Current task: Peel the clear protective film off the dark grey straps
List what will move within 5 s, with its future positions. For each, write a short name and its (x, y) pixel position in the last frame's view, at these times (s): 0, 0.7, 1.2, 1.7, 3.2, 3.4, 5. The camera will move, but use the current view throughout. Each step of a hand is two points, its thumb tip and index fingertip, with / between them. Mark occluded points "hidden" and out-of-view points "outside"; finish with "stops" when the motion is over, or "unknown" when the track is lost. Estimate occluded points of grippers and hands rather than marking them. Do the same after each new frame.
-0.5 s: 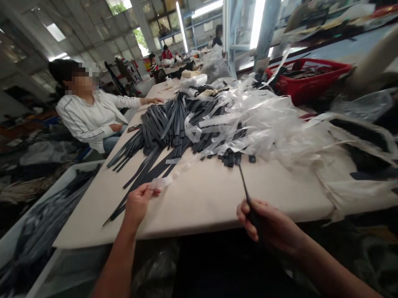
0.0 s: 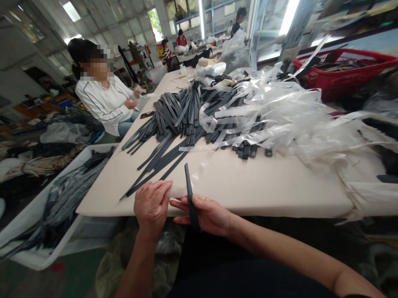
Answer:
dark grey strap: (194, 219) (230, 184) (245, 185) (265, 221) (277, 249) (292, 263) (275, 231)
clear plastic film sleeve: (198, 174) (202, 189) (219, 190) (230, 168) (234, 207) (238, 208) (242, 195)
left hand: (166, 188)/(170, 183) (197, 278)/(190, 274) (217, 211)/(216, 215) (211, 179)/(209, 180) (281, 256)/(279, 253) (287, 260)/(284, 256) (301, 253)/(296, 250)
right hand: (193, 197)/(184, 199) (212, 172)/(206, 179) (221, 169)/(213, 174) (256, 215)/(257, 228) (288, 264)/(296, 280) (322, 294)/outside (315, 283)/(307, 258)

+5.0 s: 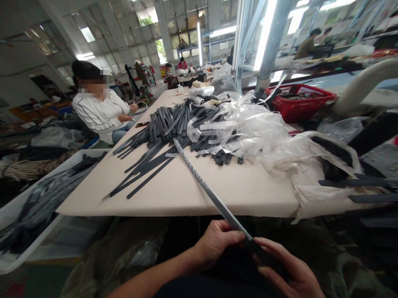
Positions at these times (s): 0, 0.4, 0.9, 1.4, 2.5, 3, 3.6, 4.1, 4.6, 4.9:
dark grey strap: (233, 222) (213, 203) (198, 186) (148, 231) (165, 211) (152, 218) (42, 159) hidden hidden hidden
clear plastic film sleeve: (208, 190) (200, 185) (194, 181) (146, 226) (148, 221) (149, 219) (38, 162) hidden hidden hidden
clear plastic film sleeve: hidden hidden hidden hidden hidden (156, 157) (156, 157) (156, 157) (201, 149) (177, 168)
left hand: (246, 236)/(247, 237) (228, 222)/(231, 221) (174, 162)/(185, 163) (146, 163)/(155, 161) (172, 212)/(174, 220) (75, 233)/(95, 226) outside (114, 203)/(115, 195) (177, 206)/(181, 205) (160, 193)/(164, 196)
right hand: (259, 265)/(255, 244) (238, 233)/(224, 228) unknown

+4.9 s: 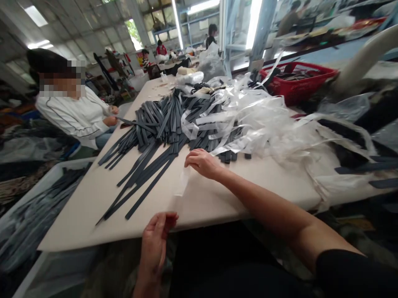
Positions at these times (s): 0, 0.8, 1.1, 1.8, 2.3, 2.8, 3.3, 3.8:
dark grey strap: (157, 180) (157, 180) (157, 180) (157, 180) (162, 169) (173, 165) (193, 178) (195, 177)
clear plastic film sleeve: (183, 182) (207, 205) (163, 206) (94, 208) (55, 236) (14, 203) (112, 198) (112, 200)
left hand: (166, 213)/(171, 213) (204, 227)/(202, 236) unknown
right hand: (188, 162)/(186, 167) (199, 181)/(193, 184) (214, 167)/(209, 167) (203, 167)/(197, 168) (140, 204)/(138, 203) (155, 208)/(154, 208) (176, 214)/(166, 203) (170, 214)/(162, 203)

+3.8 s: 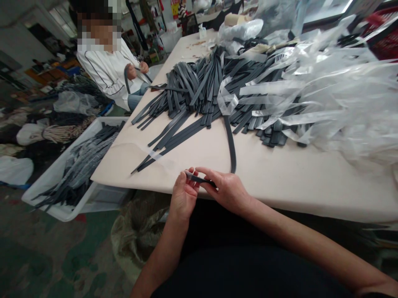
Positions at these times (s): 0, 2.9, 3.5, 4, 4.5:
dark grey strap: (233, 153) (182, 170) (206, 199) (216, 255) (219, 256)
clear plastic film sleeve: (154, 155) (173, 168) (199, 198) (205, 256) (209, 252)
left hand: (184, 173)/(186, 173) (193, 179)/(198, 179) (167, 176)/(181, 173) (170, 173)/(177, 167) (205, 181)/(213, 174)

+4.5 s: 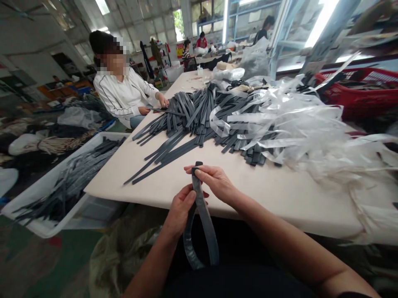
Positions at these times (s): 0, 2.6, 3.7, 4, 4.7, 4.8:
dark grey strap: (171, 160) (174, 163) (225, 162) (229, 158) (212, 160) (211, 161)
clear plastic film sleeve: (216, 124) (216, 124) (225, 119) (192, 112) (178, 137) (175, 140)
left hand: (193, 191)/(201, 187) (159, 175)/(154, 175) (231, 126)/(228, 127) (185, 96)/(181, 96) (176, 141)/(172, 129) (173, 138)/(170, 128)
right hand: (195, 170)/(187, 172) (210, 173)/(203, 172) (204, 191)/(200, 188) (208, 182)/(203, 182) (179, 185)/(170, 190) (178, 186)/(169, 191)

